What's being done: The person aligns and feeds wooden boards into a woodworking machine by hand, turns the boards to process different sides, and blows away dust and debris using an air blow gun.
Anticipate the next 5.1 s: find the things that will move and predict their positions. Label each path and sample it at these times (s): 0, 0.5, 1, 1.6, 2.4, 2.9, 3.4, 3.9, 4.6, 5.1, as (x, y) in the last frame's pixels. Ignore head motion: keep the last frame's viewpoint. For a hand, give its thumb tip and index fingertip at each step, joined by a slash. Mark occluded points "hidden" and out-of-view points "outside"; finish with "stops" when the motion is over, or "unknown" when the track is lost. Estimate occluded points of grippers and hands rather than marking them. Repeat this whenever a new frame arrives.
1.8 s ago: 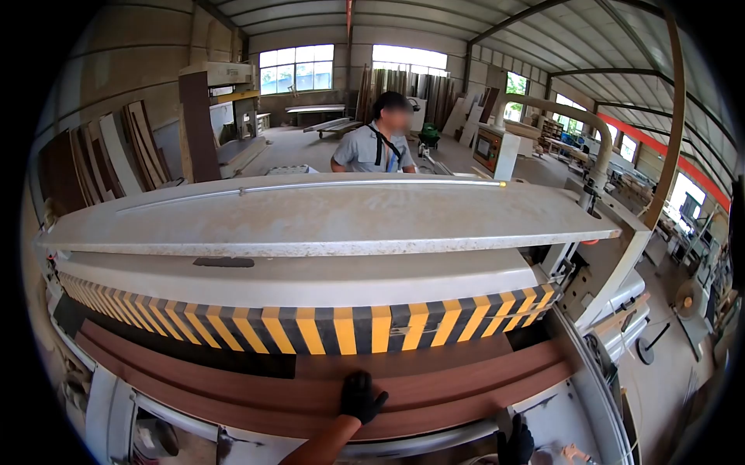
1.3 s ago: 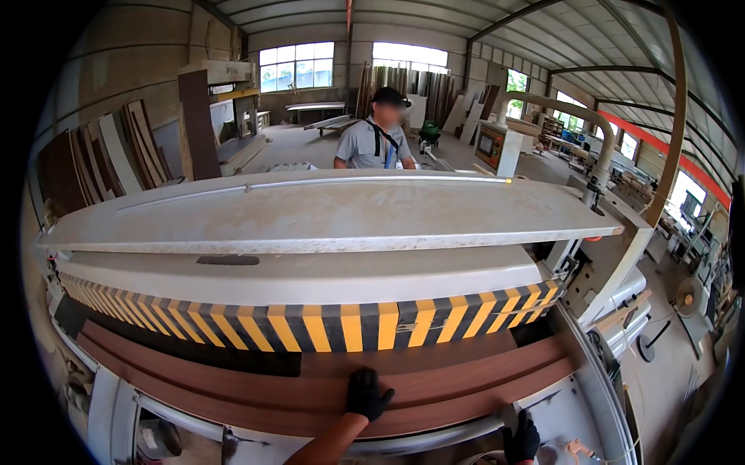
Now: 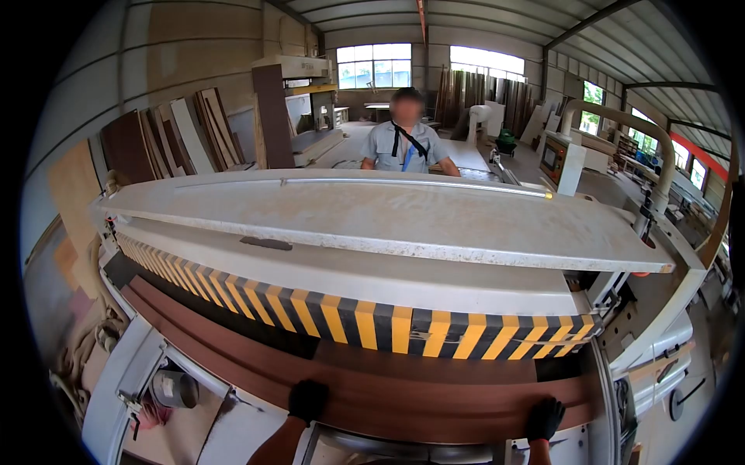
short brown wooden panel: (421, 369) (421, 369) (421, 369) (421, 369) (421, 369) (427, 363) (425, 366) (423, 365) (385, 400) outside
stack of long reddish-brown boards: (343, 398) (346, 399) (358, 389) (385, 395) (332, 395) stops
left hand: (323, 387)/(320, 391) (324, 388)/(319, 391) (319, 387)/(314, 390) (319, 380)/(317, 384) (309, 354)/(305, 340) (316, 358)/(311, 338) (311, 358)/(306, 338) (309, 352)/(309, 342) (247, 404)/(235, 398) outside
right hand: (535, 405)/(546, 398) (539, 404)/(546, 399) (538, 400)/(542, 397) (544, 403)/(554, 393) (541, 377)/(548, 355) (541, 379)/(546, 358) (539, 379)/(541, 359) (538, 379)/(535, 363) (542, 391)/(542, 379) (305, 446)/(293, 420)

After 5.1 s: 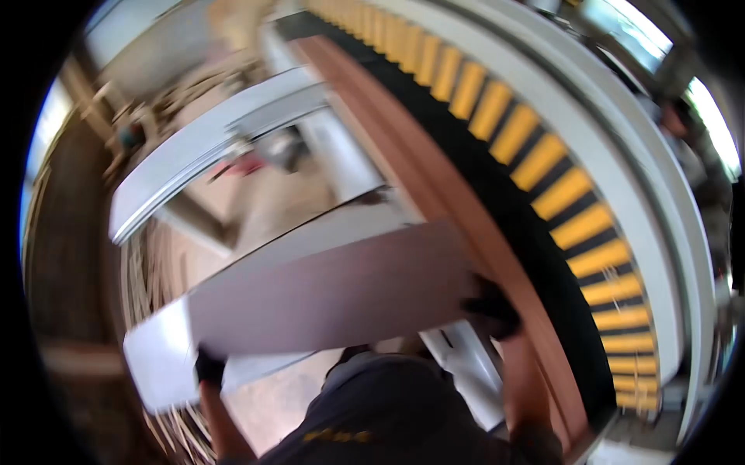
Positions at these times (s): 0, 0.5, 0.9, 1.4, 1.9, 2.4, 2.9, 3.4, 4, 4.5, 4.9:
short brown wooden panel: (332, 296) (328, 316) stops
stack of long reddish-brown boards: (454, 192) (454, 192) (454, 192) (454, 192) (454, 192) (503, 284) (505, 290) (498, 256) (486, 259) (485, 266) (497, 286)
orange air blow gun: outside outside outside outside (574, 417) (522, 374) (504, 379) (528, 389) (510, 400) stops
left hand: (223, 349)/(218, 337) (225, 277)/(219, 266) (372, 256)/(368, 230) (375, 255)/(372, 233) (375, 255)/(374, 235) (473, 306)/(503, 295) (476, 294)/(502, 296) (482, 291)/(518, 288) (465, 298)/(502, 300) (469, 308)/(507, 297) (432, 252)/(456, 222)
right hand: (459, 303)/(461, 266) (459, 326)/(485, 292) outside outside (565, 425)/(576, 419) (496, 397)/(536, 368) (514, 386)/(533, 368) (542, 387)/(551, 377) (525, 404)/(537, 391) (515, 410)/(540, 381) (526, 404)/(537, 381)

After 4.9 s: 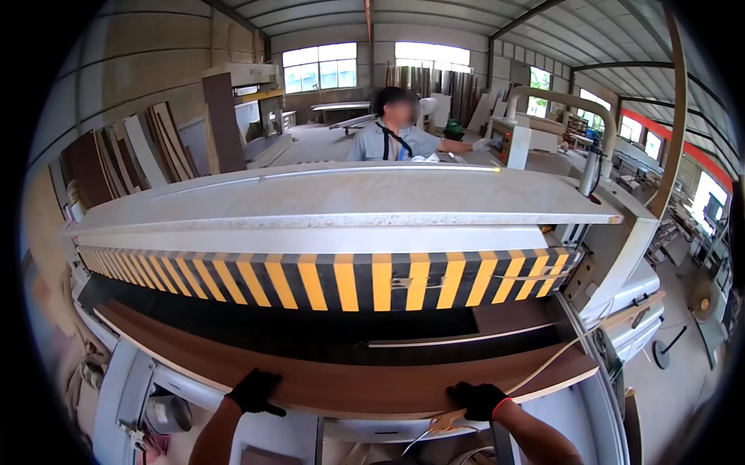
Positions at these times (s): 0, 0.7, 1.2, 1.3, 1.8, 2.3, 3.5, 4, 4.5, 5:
stack of long reddish-brown boards: (332, 387) (330, 396) (324, 401) (325, 400) (325, 401) (327, 404) (309, 404) (323, 408) (325, 410) (329, 394)
orange air blow gun: (443, 423) (445, 445) (454, 431) (466, 416) (462, 407) (468, 404) (467, 402) (461, 404) (461, 413) (473, 399)
left hand: (284, 407)/(279, 375) (284, 424)/(277, 391) (282, 428)/(272, 401) (278, 409)/(271, 399) (271, 389)/(268, 392) stops
right hand: (463, 405)/(448, 388) (466, 426)/(450, 407) (472, 433)/(464, 408) (475, 421)/(474, 409) (470, 416)/(468, 417) (473, 412)/(466, 413) (474, 407)/(468, 414) (479, 404)/(472, 414) (474, 416)/(466, 416) (477, 413)/(470, 412)

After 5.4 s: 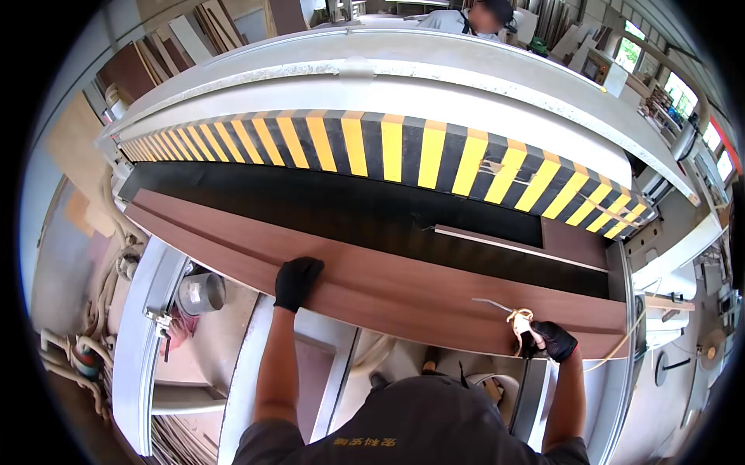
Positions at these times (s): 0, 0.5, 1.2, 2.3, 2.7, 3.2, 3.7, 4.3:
stack of long reddish-brown boards: (355, 286) (353, 287) (358, 288) (371, 290) (372, 290) (372, 290) (354, 286) (347, 293)
orange air blow gun: (521, 323) (520, 323) (521, 324) (517, 325) (513, 330) (511, 332) (514, 333) (509, 339)
right hand: (530, 324)/(520, 330) (530, 326)/(524, 334) (530, 327)/(524, 334) (524, 331)/(527, 342) (517, 342)/(527, 350) (516, 343)/(525, 352) stops

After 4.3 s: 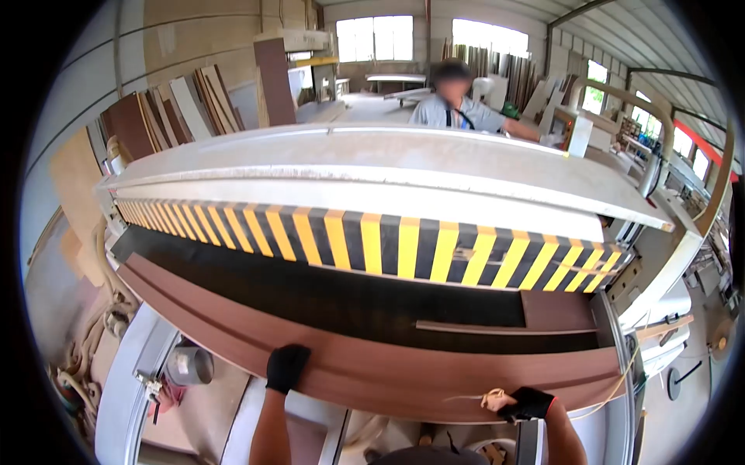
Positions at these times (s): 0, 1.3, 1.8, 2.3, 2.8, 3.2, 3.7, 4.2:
stack of long reddish-brown boards: (338, 371) (355, 366) (352, 366) (356, 363) (356, 368) (354, 364) (352, 361) (363, 368)

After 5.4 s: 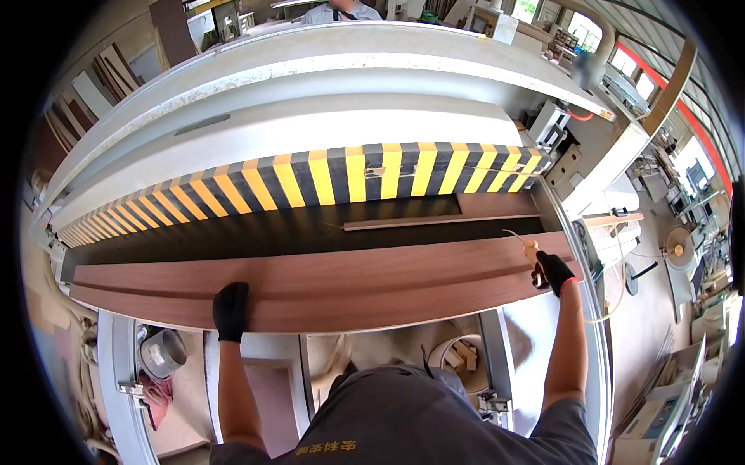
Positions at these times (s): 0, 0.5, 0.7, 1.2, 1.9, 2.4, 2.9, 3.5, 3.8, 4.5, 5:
stack of long reddish-brown boards: (309, 293) (245, 300) (238, 306) (241, 305) (242, 302) (242, 303) (245, 304) (244, 306) (245, 305) (265, 306) (313, 295)
orange air blow gun: (532, 252) (441, 292) (441, 288) (437, 293) (437, 294) (437, 303) (354, 316) (268, 357) (280, 392) (349, 339) (559, 364)
right hand: (538, 248)/(533, 267) (445, 284)/(450, 299) (446, 284)/(448, 287) (441, 285)/(448, 294) (443, 290)/(446, 292) (437, 294)/(451, 308) (371, 325)/(361, 321) (281, 367)/(284, 362) (302, 391)/(299, 389) (359, 351)/(360, 344) (561, 364)/(564, 362)

